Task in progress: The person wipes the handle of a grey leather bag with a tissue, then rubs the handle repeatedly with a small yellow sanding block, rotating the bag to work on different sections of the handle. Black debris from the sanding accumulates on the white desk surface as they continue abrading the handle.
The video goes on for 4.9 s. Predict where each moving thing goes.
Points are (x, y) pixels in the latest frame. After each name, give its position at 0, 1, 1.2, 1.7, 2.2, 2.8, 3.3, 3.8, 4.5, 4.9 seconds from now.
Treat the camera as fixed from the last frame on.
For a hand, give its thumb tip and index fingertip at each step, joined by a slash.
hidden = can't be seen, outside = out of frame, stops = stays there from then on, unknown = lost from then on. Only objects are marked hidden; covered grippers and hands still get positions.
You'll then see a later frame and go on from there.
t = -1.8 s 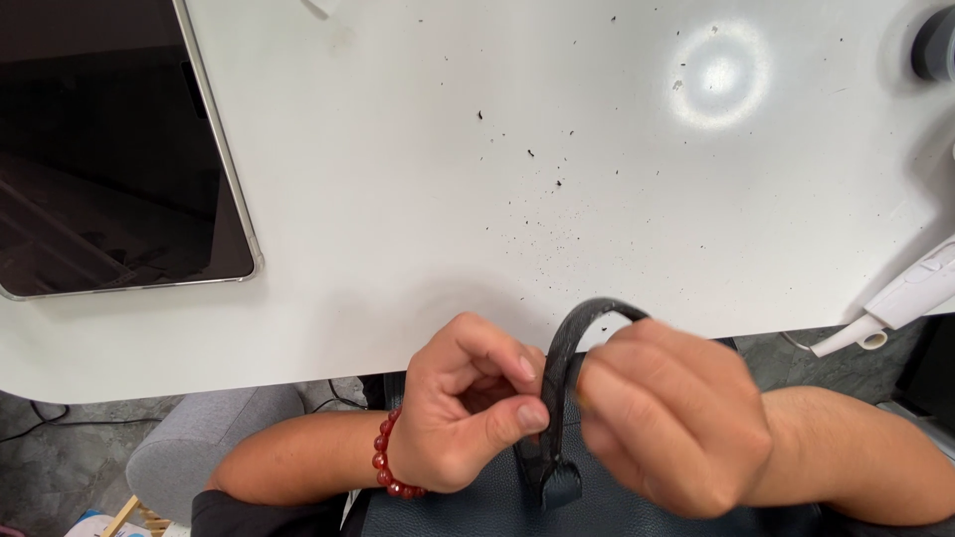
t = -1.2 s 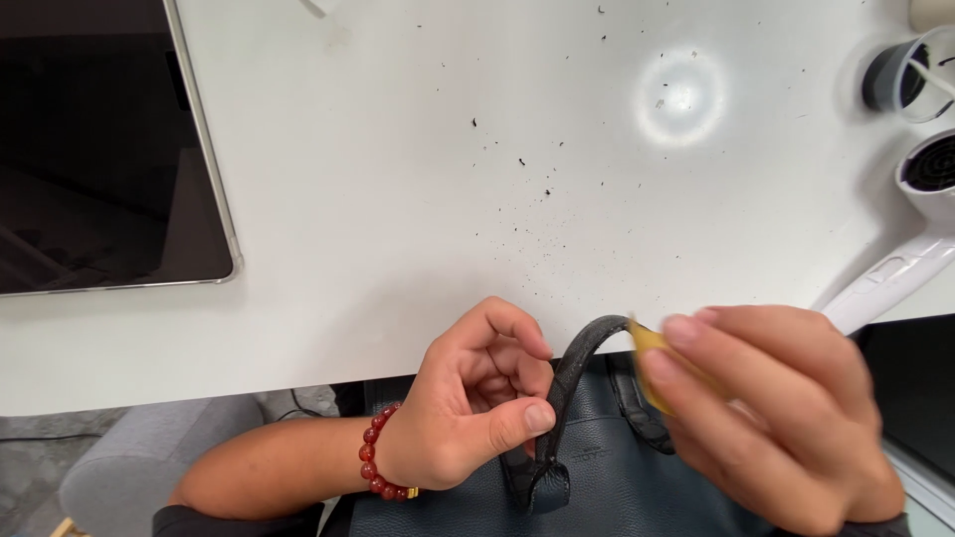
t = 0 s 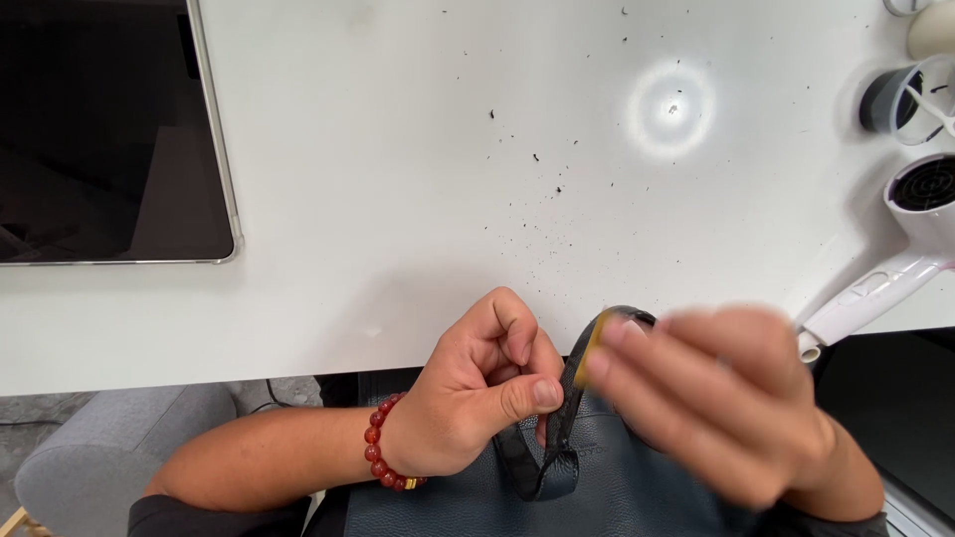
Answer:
dark grey leather bag: (582, 470) (595, 460) (594, 465) (574, 481) (591, 461) (584, 466) (573, 467) (552, 478) (570, 457) (572, 460)
yellow sandpaper piece: (594, 351) (634, 364) (632, 366) (611, 379) (681, 359) (629, 394) (599, 372) (577, 407) (585, 354) (591, 358)
left hand: (546, 381)/(517, 357) (552, 416)/(555, 377) (556, 415)/(577, 406) (559, 419)/(572, 426) (549, 429)/(550, 436) (554, 426)/(555, 433) (548, 403)/(558, 414) (546, 387)/(558, 397) (546, 379)/(566, 389) (549, 384)/(565, 398)
right hand: (597, 404)/(582, 386) (644, 367)/(642, 347) (623, 388)/(613, 368) (613, 408)/(599, 393) (641, 344)/(659, 326) (613, 390)/(614, 363) (594, 403)/(584, 377) (588, 405)/(571, 391) (583, 388)/(572, 395) (586, 403)/(580, 402)

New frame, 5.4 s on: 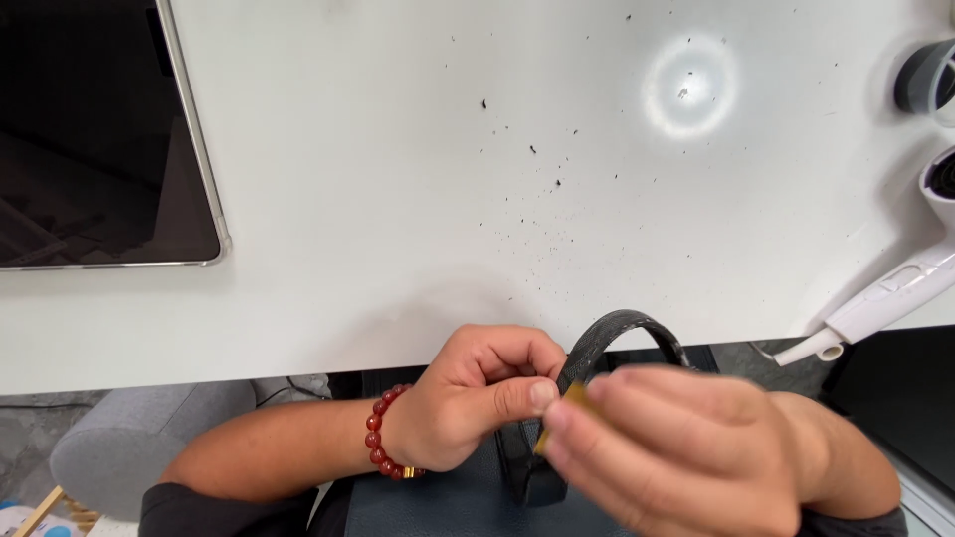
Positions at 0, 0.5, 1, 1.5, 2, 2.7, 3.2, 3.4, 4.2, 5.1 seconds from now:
dark grey leather bag: (545, 485) (562, 485) (558, 493) (597, 452) (581, 476) (593, 459) (597, 461) (596, 457) (607, 454) (592, 464)
yellow sandpaper piece: (564, 409) (589, 388) (579, 410) (679, 357) (592, 388) (612, 363) (609, 364) (633, 353) (680, 346) (606, 407)
left hand: (539, 389)/(552, 399) (546, 419)/(553, 424) (545, 437)/(552, 435) (527, 414)/(543, 422) (528, 413)/(550, 422) (534, 409)/(547, 417) (533, 412)/(547, 423) (526, 414)/(537, 424) (503, 385)/(536, 360) (571, 387)/(552, 372)
right hand: (589, 395)/(569, 383) (602, 400)/(585, 405) (595, 402)/(581, 401) (656, 327)/(671, 302) (632, 389)/(624, 361) (645, 369)/(637, 333) (637, 376)/(641, 334) (656, 383)/(656, 338) (643, 340)/(644, 301) (612, 391)/(622, 360)

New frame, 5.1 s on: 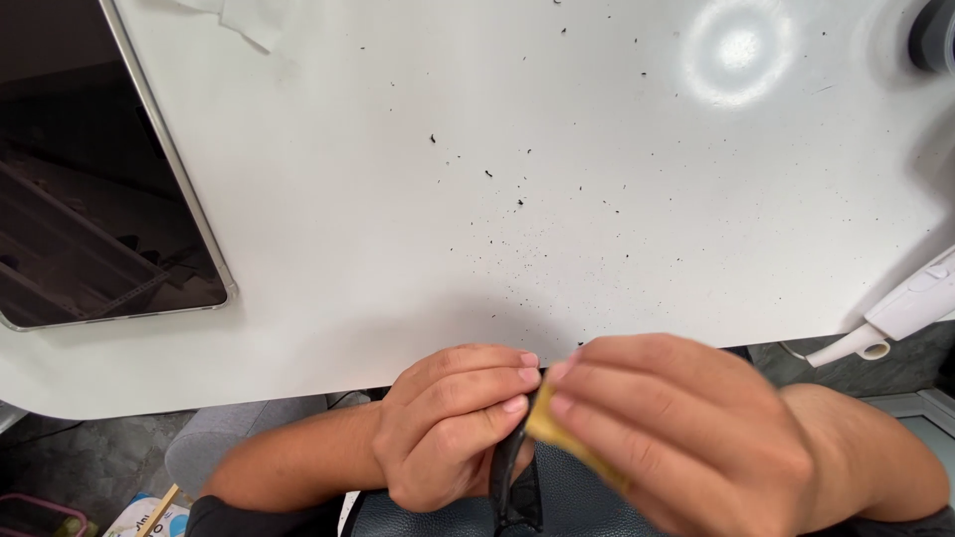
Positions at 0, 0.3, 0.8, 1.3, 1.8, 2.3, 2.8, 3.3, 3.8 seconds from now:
dark grey leather bag: (555, 485) (554, 488) (546, 482) (560, 472) (567, 471) (578, 472) (584, 483) (553, 516) (563, 486)
yellow sandpaper piece: (555, 431) (543, 421) (546, 415) (581, 407) (606, 435) (670, 428) (608, 442) (576, 481) (634, 468)
left hand: (540, 403)/(512, 392) (536, 390)/(507, 396) (533, 383)/(503, 388) (523, 390)/(499, 393) (540, 426)/(483, 431) (503, 442)/(466, 432) (519, 463)/(476, 457) (539, 486)/(497, 453) (510, 497)/(470, 472)
right hand: (569, 411)/(566, 383) (571, 400)/(565, 375) (566, 385)/(549, 359) (580, 387)/(563, 340) (595, 428)/(588, 384) (630, 409)/(629, 370) (598, 432)/(593, 403) (581, 456)/(567, 411) (635, 460)/(610, 404)

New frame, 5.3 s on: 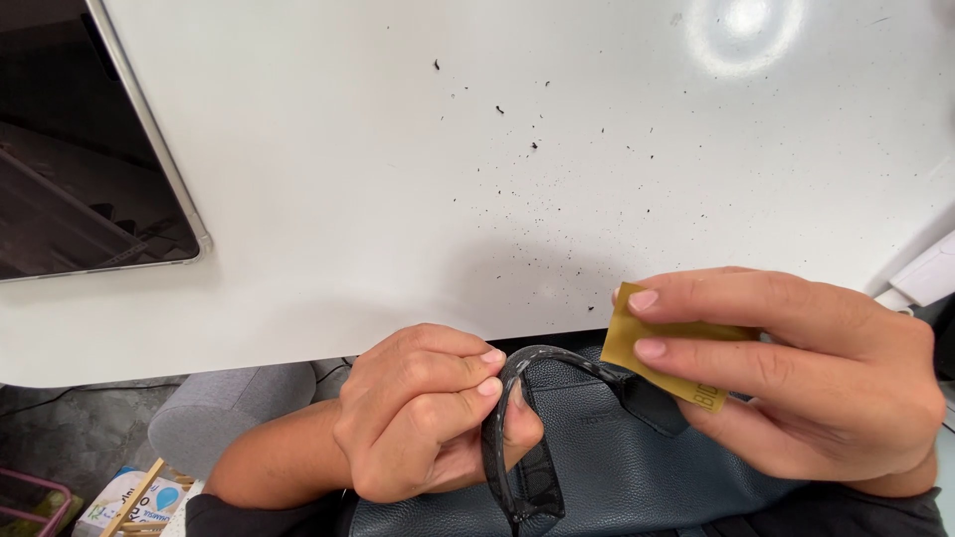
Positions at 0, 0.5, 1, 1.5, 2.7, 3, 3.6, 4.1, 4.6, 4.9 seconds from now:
dark grey leather bag: (575, 445) (573, 457) (579, 457) (586, 460) (581, 475) (579, 467) (583, 467) (565, 471) (554, 484) (561, 484)
yellow sandpaper piece: (660, 343) (618, 384) (618, 380) (624, 389) (588, 428) (596, 435) (632, 447) (641, 416) (583, 404) (588, 413)
left hand: (520, 372)/(483, 386) (510, 382)/(469, 400) (506, 382)/(465, 397) (511, 389)/(463, 401) (533, 420)/(478, 425) (534, 435)/(469, 443) (525, 476)/(463, 463) (534, 381)/(490, 393) (532, 396)/(485, 405) (542, 412)/(481, 412)
right hand: (641, 364)/(641, 332) (607, 412)/(603, 378) (631, 418)/(619, 381) (618, 416)/(602, 381) (587, 425)/(586, 392) (590, 420)/(587, 391) (616, 435)/(618, 407) (621, 420)/(617, 374) (590, 394)/(575, 376) (586, 410)/(575, 378)

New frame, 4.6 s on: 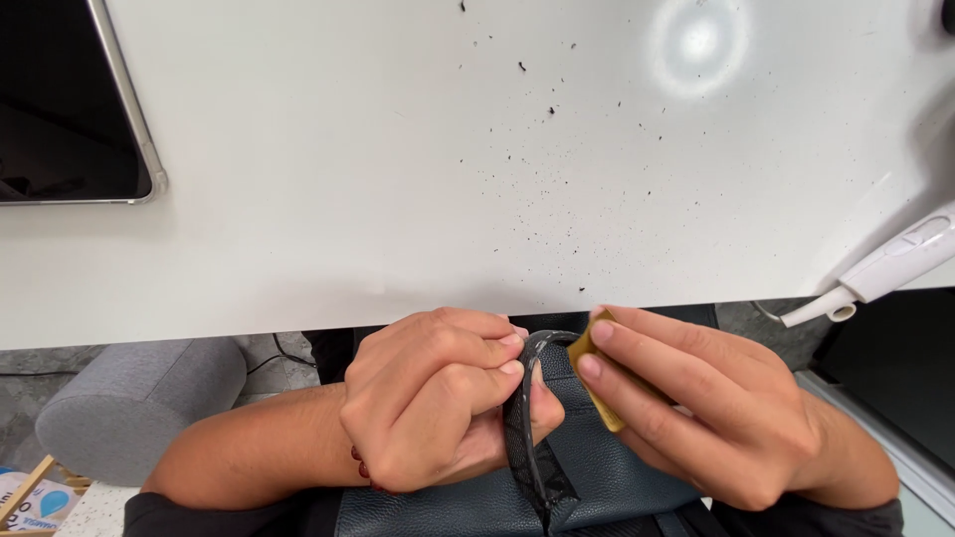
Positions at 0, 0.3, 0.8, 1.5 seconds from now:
dark grey leather bag: (575, 447) (584, 446) (589, 438) (608, 430)
yellow sandpaper piece: (594, 373) (602, 380) (616, 383) (684, 339)
left hand: (548, 361)/(504, 367) (561, 376)/(502, 373) (552, 367)/(497, 370) (525, 391)/(457, 401)
right hand: (598, 365)/(590, 343) (596, 379)/(593, 343) (602, 378)/(600, 340) (674, 334)/(676, 308)

